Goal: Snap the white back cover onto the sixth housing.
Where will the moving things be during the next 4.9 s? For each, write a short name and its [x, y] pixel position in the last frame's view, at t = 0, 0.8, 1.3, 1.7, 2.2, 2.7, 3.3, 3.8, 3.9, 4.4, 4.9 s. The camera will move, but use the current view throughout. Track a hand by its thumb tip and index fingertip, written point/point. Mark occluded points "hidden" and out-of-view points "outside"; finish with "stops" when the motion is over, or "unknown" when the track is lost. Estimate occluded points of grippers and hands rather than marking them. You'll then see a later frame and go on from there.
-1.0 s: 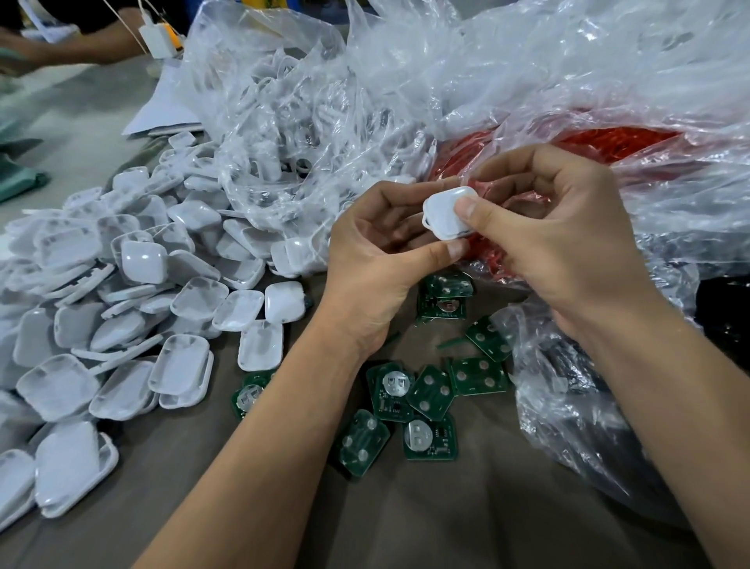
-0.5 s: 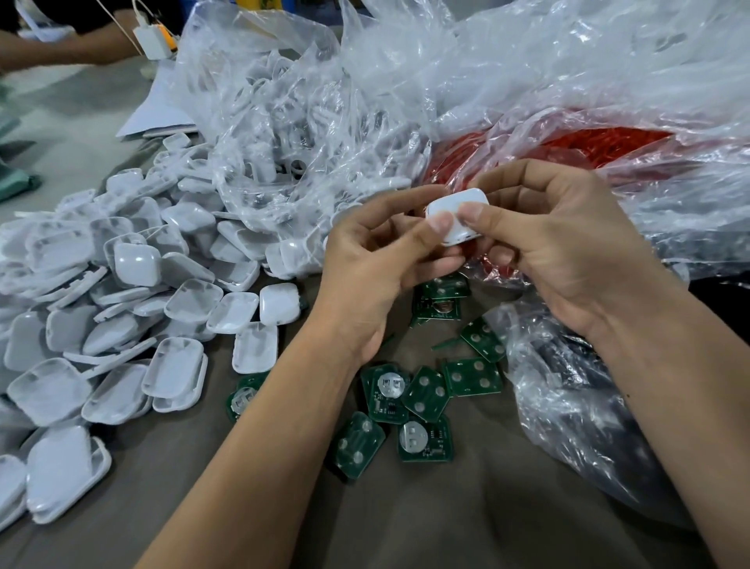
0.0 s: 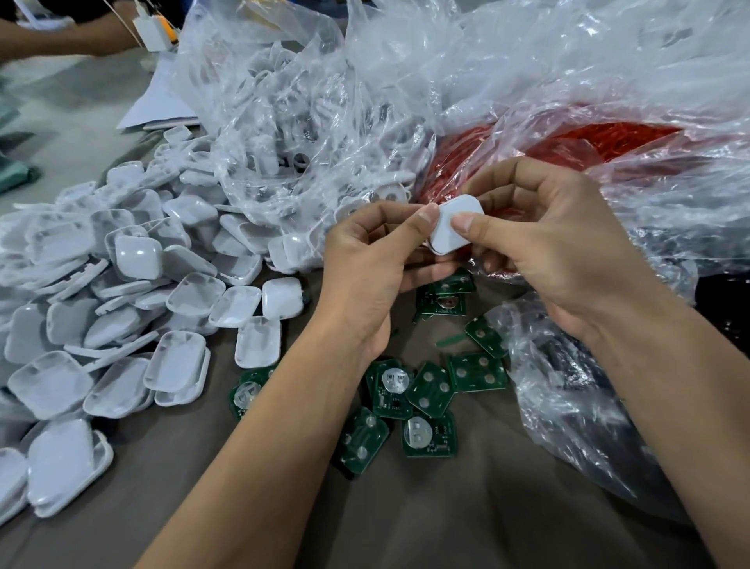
white plastic remote fob: [454, 223] [458, 211] [445, 216] [444, 226] [443, 227] [432, 231] [440, 222] [437, 216] [434, 216] [428, 208] [432, 203]
left hand: [432, 217]/[431, 225] [456, 247]/[441, 215] [442, 233]/[432, 217] [443, 247]/[428, 229] [441, 253]/[427, 230] [426, 224]/[426, 232] [418, 197]/[423, 215] [418, 195]/[423, 211] [415, 194]/[421, 212] [406, 194]/[424, 206] [409, 192]/[431, 206]
right hand: [452, 222]/[463, 201] [469, 216]/[472, 204] [459, 216]/[462, 210] [455, 228]/[455, 211] [454, 233]/[456, 216] [442, 222]/[436, 203] [459, 216]/[439, 231] [460, 215]/[438, 223] [459, 217]/[436, 224] [453, 204]/[428, 175] [430, 239]/[420, 163]

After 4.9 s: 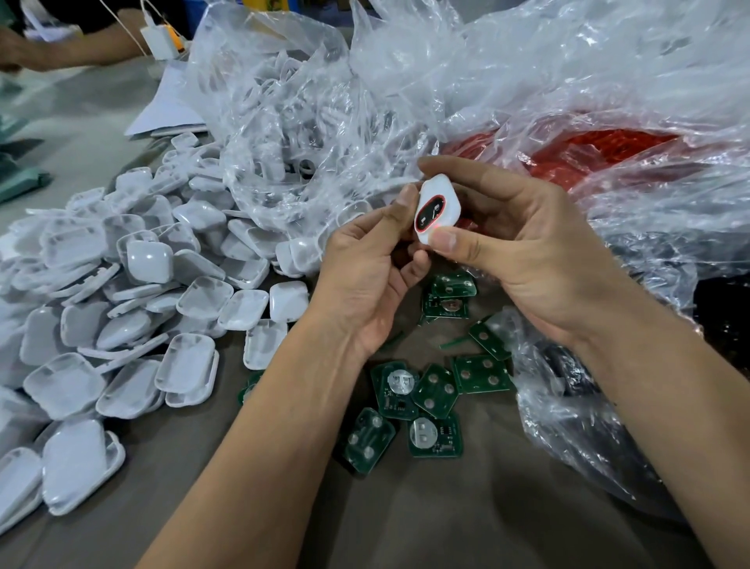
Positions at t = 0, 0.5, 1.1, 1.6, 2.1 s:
white plastic remote fob: [436, 209] [437, 220] [437, 222] [153, 204] hidden
left hand: [413, 198]/[435, 211] [428, 209]/[443, 216] [415, 211]/[434, 215] [108, 188]/[117, 188] outside
right hand: [434, 244]/[424, 170] [421, 261]/[427, 172] [445, 220]/[450, 212] [163, 211]/[179, 202] outside

